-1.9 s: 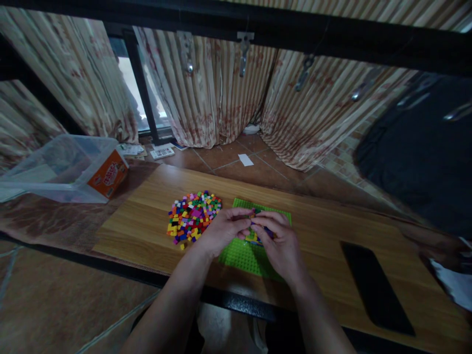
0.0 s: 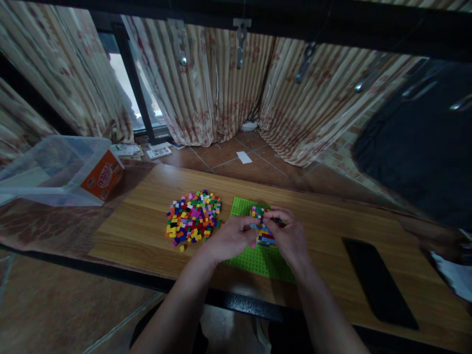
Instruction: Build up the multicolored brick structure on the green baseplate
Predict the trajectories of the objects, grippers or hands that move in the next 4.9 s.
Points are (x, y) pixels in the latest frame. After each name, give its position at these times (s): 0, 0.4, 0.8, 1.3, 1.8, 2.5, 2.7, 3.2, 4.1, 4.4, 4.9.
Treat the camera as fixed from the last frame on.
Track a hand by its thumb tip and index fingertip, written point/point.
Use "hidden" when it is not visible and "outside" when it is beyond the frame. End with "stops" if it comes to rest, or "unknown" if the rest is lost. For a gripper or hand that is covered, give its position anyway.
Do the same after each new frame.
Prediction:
handful of pink and purple bricks: (195, 213) (195, 213) (195, 213) (195, 213) (195, 213) (197, 214) (196, 213) (210, 216) (250, 225) (258, 228) (258, 225)
left hand: (256, 235)/(263, 241) (255, 236)/(264, 240) (220, 209)/(225, 206) (179, 213)/(185, 207) (181, 211)/(186, 206) (196, 219)/(204, 213) (199, 217)/(200, 206) (201, 214)/(199, 205) (246, 221)/(252, 212) (253, 222)/(258, 218) (260, 226)/(262, 216)
right hand: (265, 217)/(263, 218) (264, 217)/(261, 217) (277, 213)/(272, 214) (276, 214)/(272, 215) (273, 215)/(270, 217) (272, 216)/(269, 217) (272, 217)/(268, 218) (271, 217)/(267, 218) (267, 214)/(259, 210) (262, 217)/(255, 217) (270, 212)/(261, 212)

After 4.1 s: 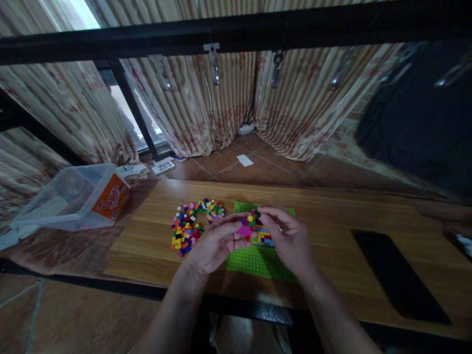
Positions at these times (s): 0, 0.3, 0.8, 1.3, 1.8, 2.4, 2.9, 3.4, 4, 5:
handful of pink and purple bricks: (245, 230) (254, 232) (254, 229) (247, 224) (238, 220) (237, 222) (238, 227) (240, 227) stops
small yellow brick: hidden hidden (252, 223) (249, 223) (275, 212) (268, 218) (258, 221) (260, 222) (263, 219) hidden
left hand: (244, 226)/(250, 216) (252, 226)/(257, 221) (259, 229)/(261, 218) (259, 227)/(257, 221) (251, 221)/(249, 217) (253, 223)/(252, 221) (254, 231)/(258, 228) (256, 231)/(262, 227) (257, 232)/(263, 226) (254, 228)/(258, 217)
right hand: (264, 217)/(257, 213) (260, 220)/(253, 220) (268, 214)/(260, 215) (259, 224)/(255, 224) (278, 211)/(279, 209) (272, 219)/(265, 216) (262, 223)/(252, 219) (264, 223)/(255, 215) (266, 219)/(263, 210) (266, 218)/(261, 211)

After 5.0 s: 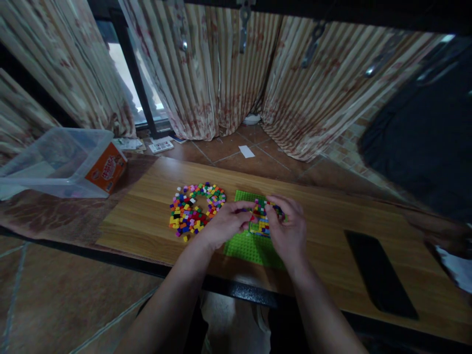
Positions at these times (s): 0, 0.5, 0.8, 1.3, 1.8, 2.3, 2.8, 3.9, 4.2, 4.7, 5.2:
small yellow brick: hidden (251, 213) (253, 213) (254, 212) (261, 210) (260, 211) (261, 208) hidden hidden hidden hidden
left hand: (256, 216)/(260, 207) (257, 218)/(263, 206) (260, 216)/(263, 208) (259, 213)/(259, 204) (250, 215)/(257, 211) (252, 222)/(263, 218) (253, 222)/(263, 218) (250, 218)/(258, 212) (247, 215)/(255, 202) (252, 214)/(258, 206) (255, 209)/(254, 218)
right hand: (269, 208)/(264, 200) (256, 214)/(248, 211) (257, 212)/(250, 213) (257, 213)/(251, 211) (264, 211)/(259, 212) (262, 211)/(259, 211) (264, 208)/(261, 206) (263, 209)/(259, 210) (262, 208)/(256, 205) (255, 212)/(250, 211) (257, 209)/(253, 209)

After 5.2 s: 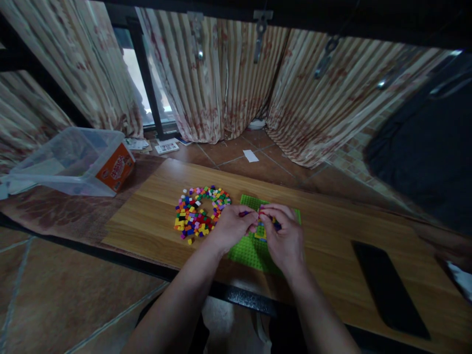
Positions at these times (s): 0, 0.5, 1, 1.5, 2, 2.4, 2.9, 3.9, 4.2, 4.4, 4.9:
handful of pink and purple bricks: (244, 213) hidden hidden hidden hidden hidden hidden hidden (254, 222) (254, 220) hidden
left hand: (261, 215)/(260, 223) (257, 214)/(258, 218) (256, 217)/(264, 214) (263, 221)/(267, 218) (262, 221)/(267, 217) (260, 222)/(264, 218) (258, 226)/(263, 218) (260, 227)/(264, 219) (255, 223)/(260, 214) (257, 223)/(263, 213) (255, 218)/(260, 208)
right hand: (263, 215)/(259, 214) (270, 213)/(268, 211) (269, 214)/(264, 214) (267, 214)/(261, 213) (266, 217)/(259, 212) (264, 216)/(255, 214) (268, 216)/(261, 214) (266, 212)/(265, 210) (273, 212)/(267, 210) (262, 220)/(253, 212) (259, 217)/(251, 216)

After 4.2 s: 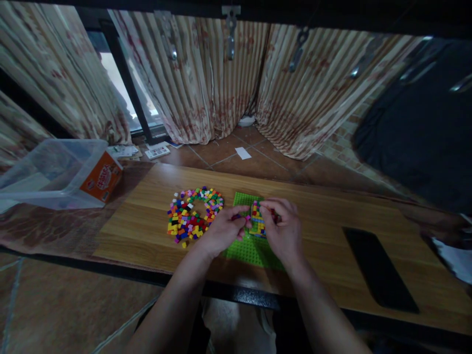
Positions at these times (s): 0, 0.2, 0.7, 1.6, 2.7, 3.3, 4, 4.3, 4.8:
small red brick: hidden hidden hidden hidden hidden hidden (253, 219) (254, 214) (268, 210)
left hand: (247, 221)/(252, 211) (248, 221)/(255, 210) (246, 216)/(252, 205) (246, 226)/(258, 220) (248, 229)/(256, 220) (243, 223)/(248, 212) (255, 218)/(259, 208) (253, 211)/(256, 208) (247, 207)/(250, 213)
right hand: (263, 208)/(257, 207) (253, 217)/(244, 210) (251, 214)/(243, 214) (258, 215)/(252, 214) (258, 214)/(255, 215) (267, 209)/(263, 208) (250, 222)/(245, 215) (254, 218)/(249, 216) (270, 212)/(266, 211)

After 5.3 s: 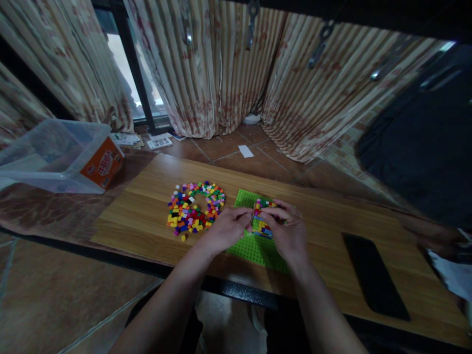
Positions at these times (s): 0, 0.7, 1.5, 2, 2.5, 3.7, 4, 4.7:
handful of pink and purple bricks: hidden hidden (245, 220) (251, 214) (253, 211) (243, 208) stops
left hand: (253, 216)/(260, 219) (253, 217)/(260, 219) (248, 215)/(252, 207) (262, 224)/(262, 198) (261, 218)/(265, 220) (249, 215)/(250, 216) stops
right hand: (263, 213)/(261, 212) (262, 213)/(261, 213) (276, 207)/(272, 209) (260, 216)/(254, 211) (261, 214)/(259, 215) (266, 215)/(263, 217) stops

